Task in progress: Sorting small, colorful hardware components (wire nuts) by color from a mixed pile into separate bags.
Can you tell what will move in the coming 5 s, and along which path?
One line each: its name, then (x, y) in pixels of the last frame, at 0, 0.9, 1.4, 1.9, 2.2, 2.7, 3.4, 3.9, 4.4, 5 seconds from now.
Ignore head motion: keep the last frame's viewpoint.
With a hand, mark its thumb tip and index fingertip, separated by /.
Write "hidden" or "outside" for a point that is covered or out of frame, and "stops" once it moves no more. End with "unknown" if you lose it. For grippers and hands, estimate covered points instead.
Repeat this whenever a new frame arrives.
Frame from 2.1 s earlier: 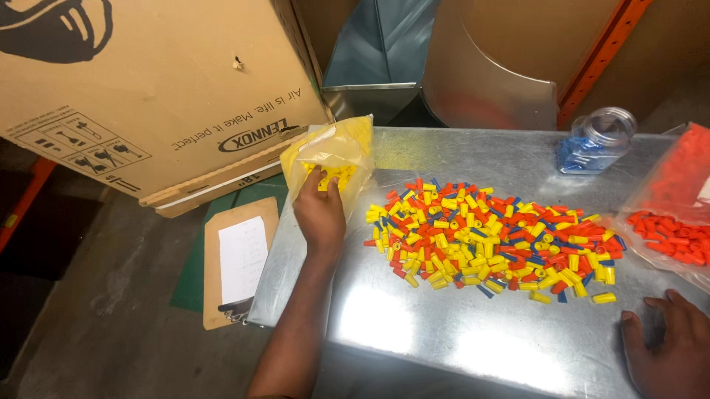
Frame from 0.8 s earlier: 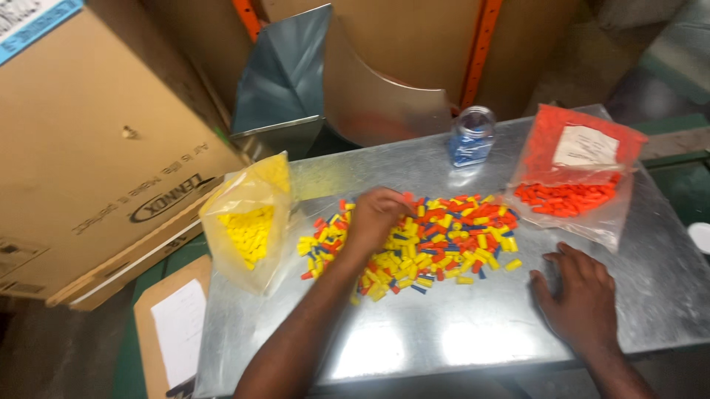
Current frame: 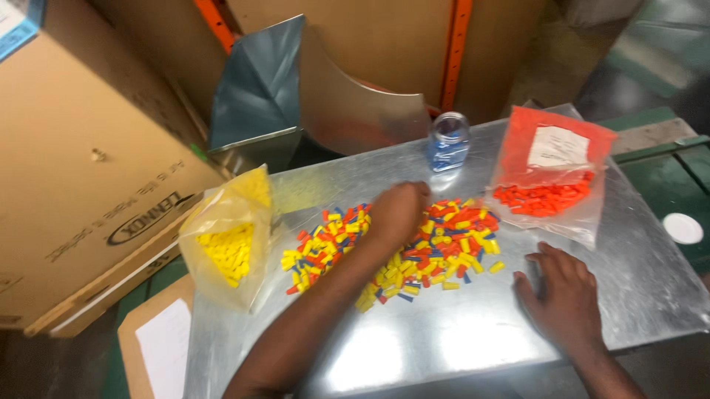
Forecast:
yellow wire nut: hidden hidden hidden (393, 197) (393, 197) (393, 197) (374, 198) (356, 199) (219, 244) hidden
left hand: (428, 199)/(432, 203) (373, 207)/(378, 204) (383, 213)/(381, 203) (378, 177)/(387, 178) (471, 224)/(476, 223) (538, 209)/(541, 210) (395, 194)/(390, 180) (347, 191)/(352, 195) (230, 236)/(220, 233) (301, 236)/(299, 226)

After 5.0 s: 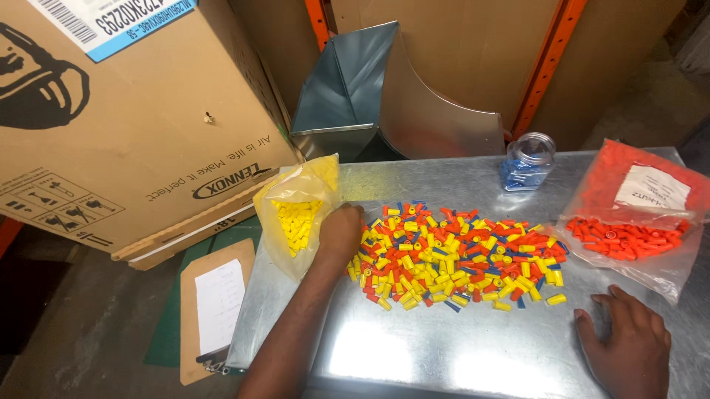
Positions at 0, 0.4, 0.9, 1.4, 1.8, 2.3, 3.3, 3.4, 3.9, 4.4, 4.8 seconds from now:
blue wire nut: hidden hidden hidden hidden hidden hidden hidden hidden hidden (470, 174) (537, 146)
left hand: (362, 225)/(361, 216) (364, 220)/(360, 212) (430, 222)/(439, 220) (638, 248)/(627, 235) (500, 212)/(504, 217) (417, 201)/(416, 195) (509, 151)/(506, 153) (488, 174)/(488, 181) (457, 207)/(454, 202) (466, 168)/(466, 178) (535, 142)/(534, 146)

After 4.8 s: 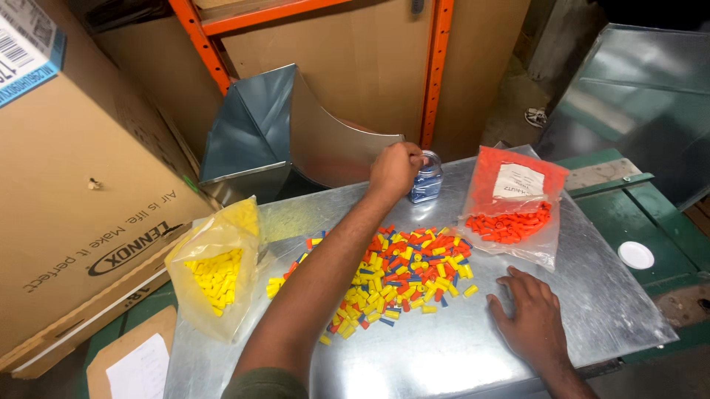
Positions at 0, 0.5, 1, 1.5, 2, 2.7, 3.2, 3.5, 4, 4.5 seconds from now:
left hand: (422, 157)/(423, 159) (360, 217)/(368, 222) (372, 217)/(373, 216) (484, 244)/(483, 245) (452, 222)/(458, 225) (381, 230)/(384, 227) (380, 206)/(382, 213) (453, 228)/(454, 238) (454, 221)/(460, 223) (399, 227)/(390, 217)

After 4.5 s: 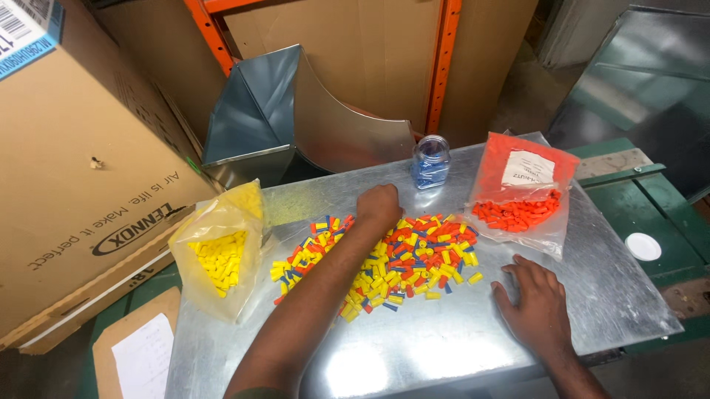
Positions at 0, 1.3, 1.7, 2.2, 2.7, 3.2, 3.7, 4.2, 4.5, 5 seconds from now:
plastic bag of yellow wire nuts: (219, 249) (219, 249) (219, 249) (219, 249) (219, 249) (219, 249) (215, 249) (157, 195) (162, 199) (182, 250)
plastic bag of orange wire nuts: (521, 192) (521, 192) (521, 192) (518, 170) (538, 135) (515, 182) (504, 191) stops
left hand: (405, 211)/(396, 202) (466, 223)/(472, 222) (358, 323)/(357, 323) (343, 340)/(338, 333) (344, 340)/(337, 333) (337, 338)/(332, 329) (252, 304)/(232, 286) (141, 224)/(142, 242) (166, 231)/(164, 247) (230, 311)/(226, 304)
right hand: (497, 288)/(503, 271) (495, 285)/(504, 269) (505, 271)/(509, 257) (542, 206)/(525, 197) (574, 120)/(571, 118) (521, 234)/(509, 222) (501, 271)/(514, 254) (503, 272)/(514, 251) (503, 271)/(515, 253) (499, 269)/(508, 251)

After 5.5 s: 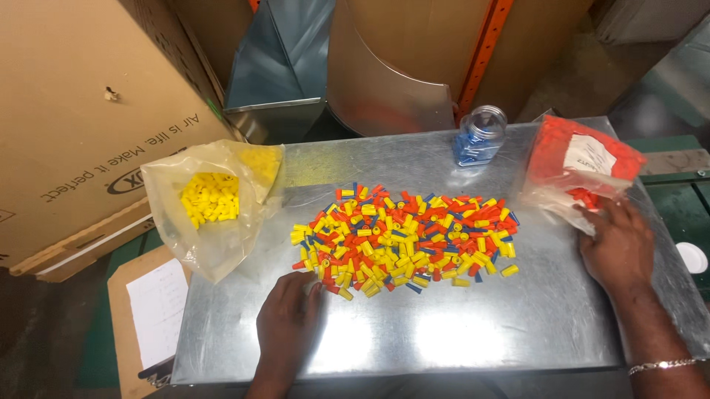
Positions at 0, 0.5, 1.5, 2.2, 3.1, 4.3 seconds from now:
plastic bag of orange wire nuts: (579, 172) (585, 178) (594, 181) stops
left hand: (316, 288)/(313, 278) (317, 294)/(312, 283) (324, 332)/(318, 327) (329, 327)/(312, 309) stops
right hand: (588, 236)/(578, 207) (612, 257)/(601, 222) (513, 210)/(508, 205) (512, 113)/(501, 111) (488, 183)/(484, 185) (379, 145)/(377, 144)

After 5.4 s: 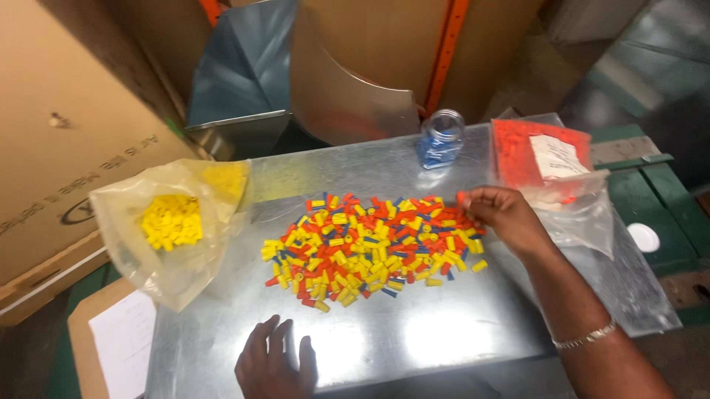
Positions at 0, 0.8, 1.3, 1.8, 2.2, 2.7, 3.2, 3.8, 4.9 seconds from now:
right hand: (470, 202)/(461, 200) (521, 184)/(515, 178) (464, 197)/(456, 192) (540, 225)/(531, 225) (608, 187)/(599, 183) (455, 203)/(440, 198) (451, 201)/(449, 203) (492, 202)/(486, 196) (380, 240)/(371, 219)

